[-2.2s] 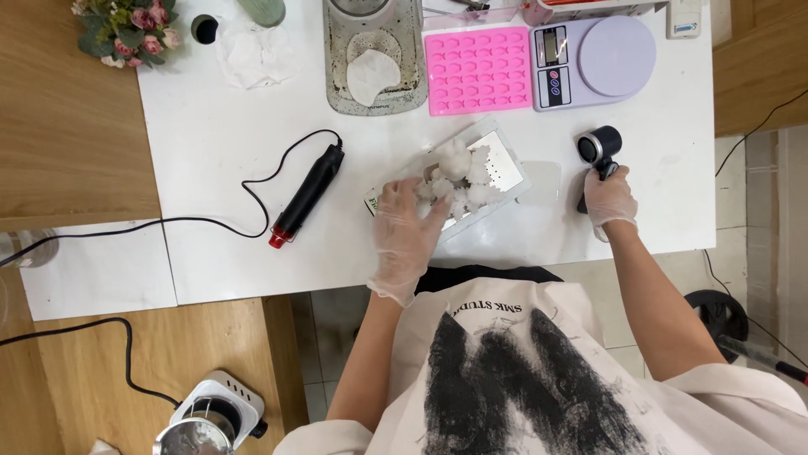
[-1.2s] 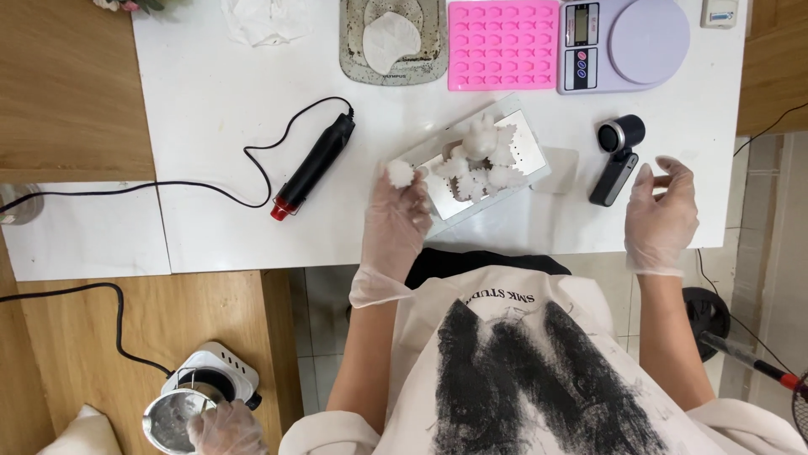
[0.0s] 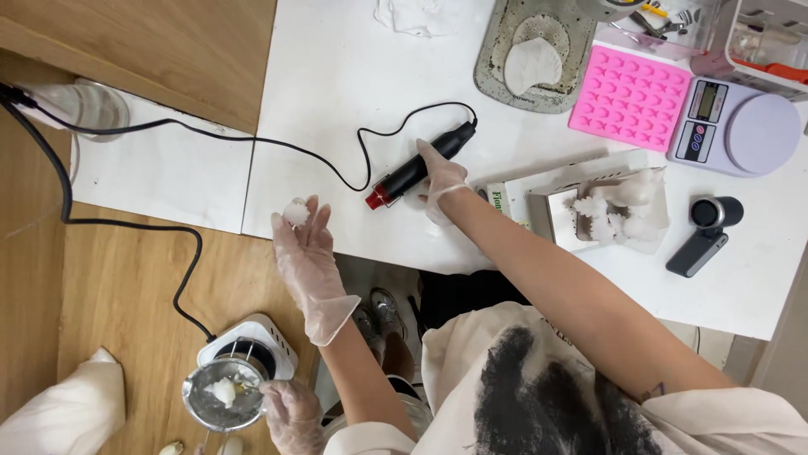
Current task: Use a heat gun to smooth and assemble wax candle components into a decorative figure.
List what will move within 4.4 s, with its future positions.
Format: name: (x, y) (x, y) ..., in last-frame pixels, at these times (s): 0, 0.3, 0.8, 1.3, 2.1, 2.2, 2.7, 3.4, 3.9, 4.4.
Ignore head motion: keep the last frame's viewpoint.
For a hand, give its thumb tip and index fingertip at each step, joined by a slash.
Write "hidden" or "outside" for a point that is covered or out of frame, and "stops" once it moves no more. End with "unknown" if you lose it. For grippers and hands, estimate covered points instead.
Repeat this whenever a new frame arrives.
black heat gun with red nozzle: (420, 166) (421, 156) (553, 132) outside outside outside outside outside outside outside
small white wax flower piece: (297, 212) (305, 208) (331, 212) (469, 262) (560, 240) (564, 240) (578, 242) (583, 249) (587, 257) (575, 248)
left hand: (274, 216)/(296, 203) (285, 212)/(308, 201) (310, 218)/(328, 207) (449, 270)/(464, 253) (542, 241)/(545, 239) (546, 242)/(544, 241) (563, 237)/(580, 224) (561, 244)/(580, 228) (573, 255)/(590, 234) (584, 255)/(578, 228)
right hand: (421, 143)/(444, 167) (427, 133)/(443, 129) (587, 60)/(555, 74) outside outside outside outside outside outside outside

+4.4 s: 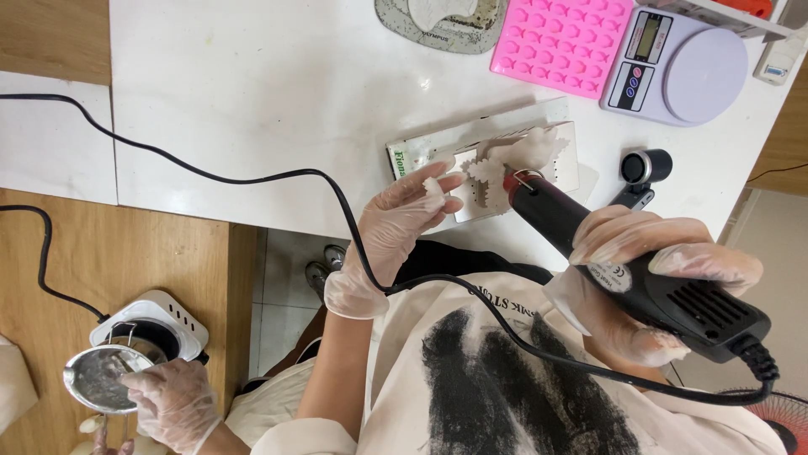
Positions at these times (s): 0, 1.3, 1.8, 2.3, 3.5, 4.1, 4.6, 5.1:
black heat gun with red nozzle: (631, 265) hidden (666, 307) hidden (271, 186) (311, 166) (289, 164) (289, 164)
small white wax flower piece: (433, 190) (486, 164) (487, 169) (489, 171) hidden hidden hidden (449, 189)
left hand: (435, 196)/(443, 168) (477, 203)/(495, 184) (494, 204)/(499, 178) (498, 207)/(502, 183) (394, 238)/(395, 212) (388, 242)/(384, 212) (406, 242)/(391, 208) (461, 213)/(429, 128)

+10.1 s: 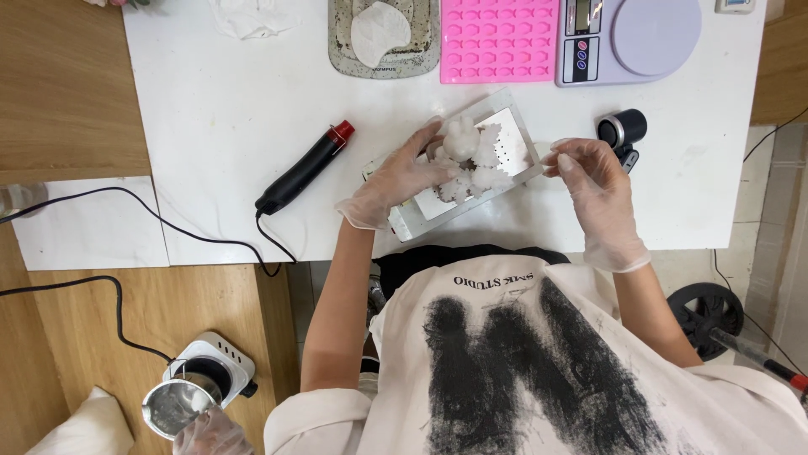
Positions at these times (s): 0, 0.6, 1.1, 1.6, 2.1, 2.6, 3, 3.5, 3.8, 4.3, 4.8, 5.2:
small white wax flower piece: (442, 155) (441, 157) (442, 158) (445, 156) (438, 151) (437, 143) (433, 156) (380, 159) (295, 181) (244, 199) (242, 189) (248, 173)
left hand: (452, 177)/(437, 120) (453, 176)/(440, 122) (455, 177)/(440, 125) (456, 177)/(439, 125) (464, 177)/(430, 152) (454, 168)/(435, 140) (439, 166)/(423, 139) (406, 156)/(392, 135) (282, 187)/(302, 182) (232, 206)/(247, 201) (230, 191)/(246, 181) (235, 175)/(252, 168)
right hand: (560, 161)/(559, 152) (560, 160)/(557, 152) (559, 162)/(555, 153) (562, 160)/(558, 152) (560, 162)/(555, 154) (568, 161)/(560, 158) (577, 162)/(569, 157) (586, 164)/(577, 160) (522, 205)/(518, 196) (311, 257)/(305, 236) (323, 179)/(312, 140) (415, 155)/(435, 109)

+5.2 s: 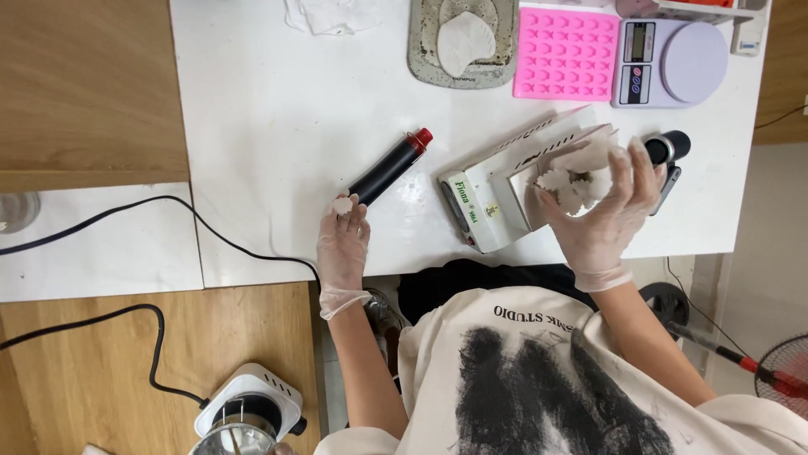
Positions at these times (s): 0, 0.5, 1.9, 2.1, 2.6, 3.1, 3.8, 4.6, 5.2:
black heat gun with red nozzle: (388, 169) (388, 169) (338, 142) (391, 91) (649, 46) (790, 53) (736, 96) stops
small white wax flower piece: (342, 205) (341, 209) (303, 241) (364, 246) (496, 232) (502, 205) (515, 181) stops
left hand: (331, 207)/(344, 199) (333, 207)/(342, 201) (299, 257)/(289, 226) (369, 267)/(348, 218) (496, 255)/(483, 217) (493, 226)/(483, 200) (505, 199)/(501, 178) (494, 190)/(501, 175) (490, 188)/(501, 177)
right hand: (541, 193)/(618, 158) (542, 189)/(601, 150) (347, 175)/(324, 125) (367, 96)/(360, 22) outside outside outside/(781, 72) outside/(785, 69) outside/(795, 60)

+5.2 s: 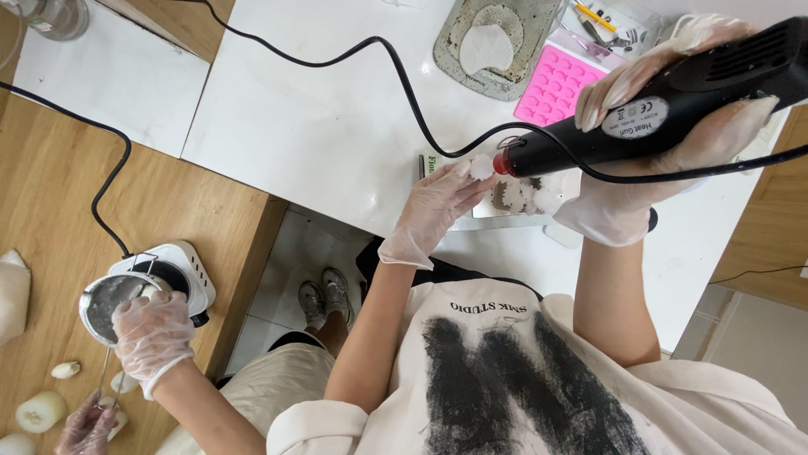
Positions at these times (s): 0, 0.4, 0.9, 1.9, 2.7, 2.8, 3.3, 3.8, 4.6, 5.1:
left hand: (461, 165)/(476, 164) (461, 165)/(465, 165) (459, 161)/(462, 165) (459, 164)/(460, 172) (462, 164)/(464, 167) (464, 167)/(465, 163) (470, 174)/(475, 151) stops
right hand: (744, 116)/(683, 67) (758, 119)/(681, 68) (731, 117)/(668, 68) (746, 111)/(677, 70) (727, 120)/(676, 73) (728, 118)/(680, 70) (739, 100)/(683, 60) (745, 99)/(687, 60) (753, 108)/(685, 63) (768, 105)/(695, 61)

